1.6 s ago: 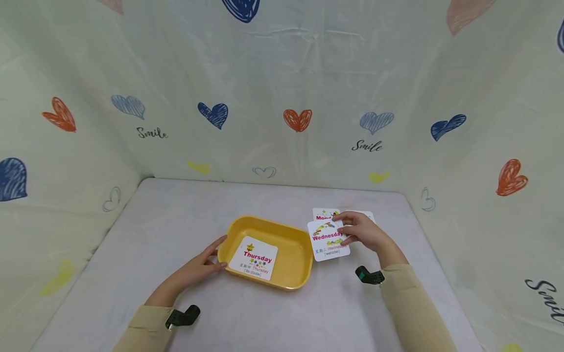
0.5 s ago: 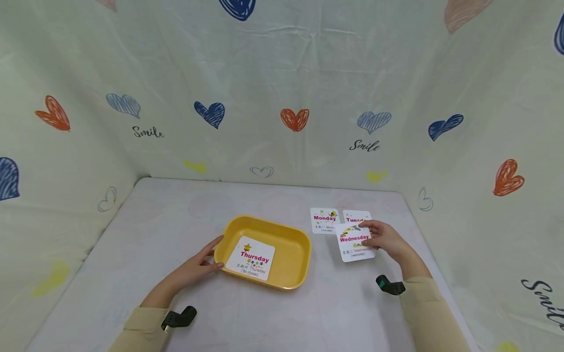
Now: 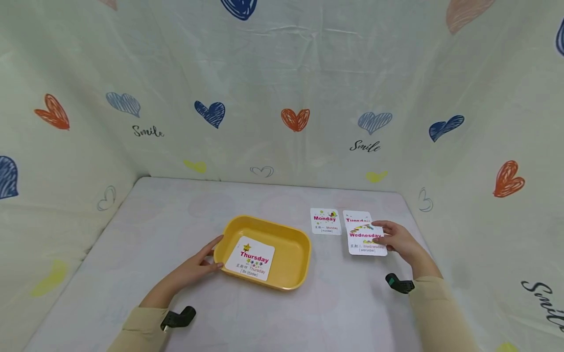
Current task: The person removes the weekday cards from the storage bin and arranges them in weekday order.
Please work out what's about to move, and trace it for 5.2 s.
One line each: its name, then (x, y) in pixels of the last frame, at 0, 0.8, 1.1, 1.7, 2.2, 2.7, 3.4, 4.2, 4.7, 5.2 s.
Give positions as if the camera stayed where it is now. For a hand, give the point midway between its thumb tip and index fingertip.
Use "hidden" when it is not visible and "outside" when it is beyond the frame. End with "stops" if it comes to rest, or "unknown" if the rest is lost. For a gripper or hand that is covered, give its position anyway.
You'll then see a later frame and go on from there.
Wednesday card: (367, 239) (377, 229) (378, 226) (386, 223) (392, 222) (392, 221) (394, 223) stops
right hand: (372, 233) (385, 223) (385, 224) (394, 223) (401, 223) (403, 226) (407, 231) (408, 231) (387, 226) (360, 228)

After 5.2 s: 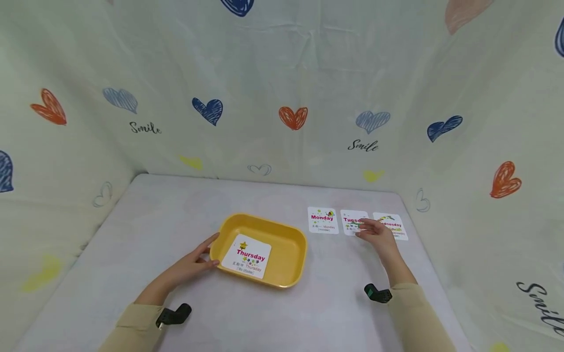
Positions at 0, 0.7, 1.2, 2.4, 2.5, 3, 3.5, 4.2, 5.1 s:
right hand: (357, 228) (318, 223) (292, 224) (261, 251) stops

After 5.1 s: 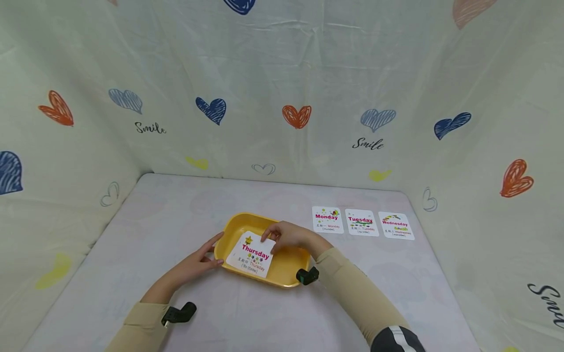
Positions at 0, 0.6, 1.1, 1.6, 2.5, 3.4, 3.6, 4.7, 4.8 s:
Thursday card: (252, 254) (255, 253) (258, 251) (268, 245) (298, 239) (330, 245) (335, 248) (331, 253) (331, 253)
right hand: (262, 251) (264, 248) (267, 245) (275, 237) (309, 229) (342, 234) (346, 237) (341, 242) (342, 242)

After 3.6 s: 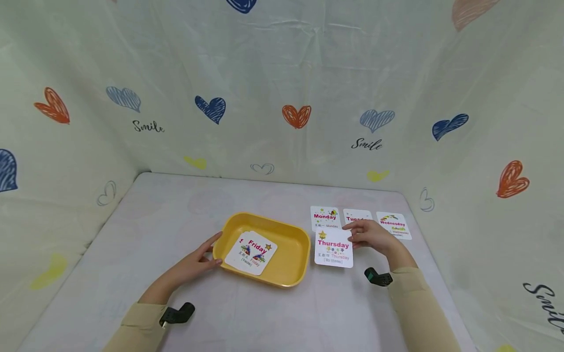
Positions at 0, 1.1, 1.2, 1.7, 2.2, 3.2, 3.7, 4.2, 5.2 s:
right hand: (345, 237) (340, 242) (340, 242) (339, 243) (341, 243) (307, 234) (279, 241) (263, 247) (258, 254)

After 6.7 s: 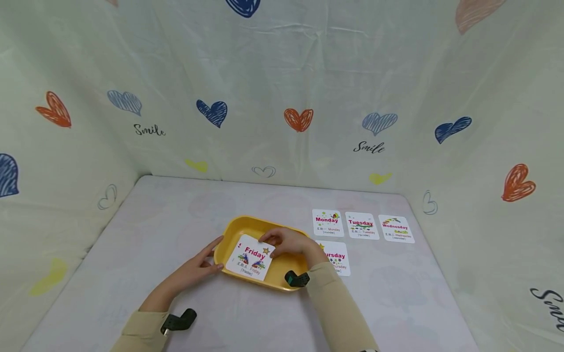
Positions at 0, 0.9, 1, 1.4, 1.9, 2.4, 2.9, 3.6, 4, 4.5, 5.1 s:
Friday card: (251, 257) (251, 255) (251, 255) (256, 254) (268, 248) (287, 246) (309, 248) (338, 255) (350, 258) (363, 262) (371, 259)
right hand: (261, 252) (260, 249) (260, 248) (265, 244) (278, 238) (299, 238) (319, 242) (347, 243) (359, 249) (372, 256) (379, 255)

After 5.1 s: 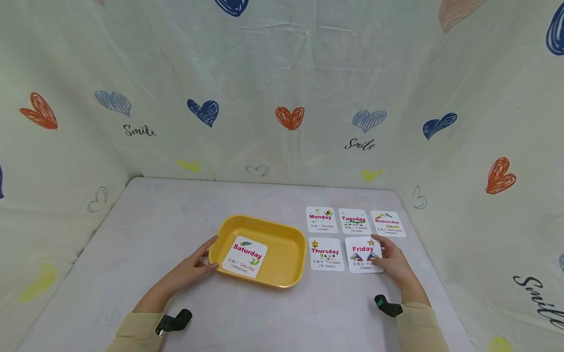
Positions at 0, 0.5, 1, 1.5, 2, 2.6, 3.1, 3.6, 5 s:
right hand: (372, 250) (371, 253) (370, 253) (371, 254) (371, 254) (373, 253) (346, 234) (308, 230) (252, 243)

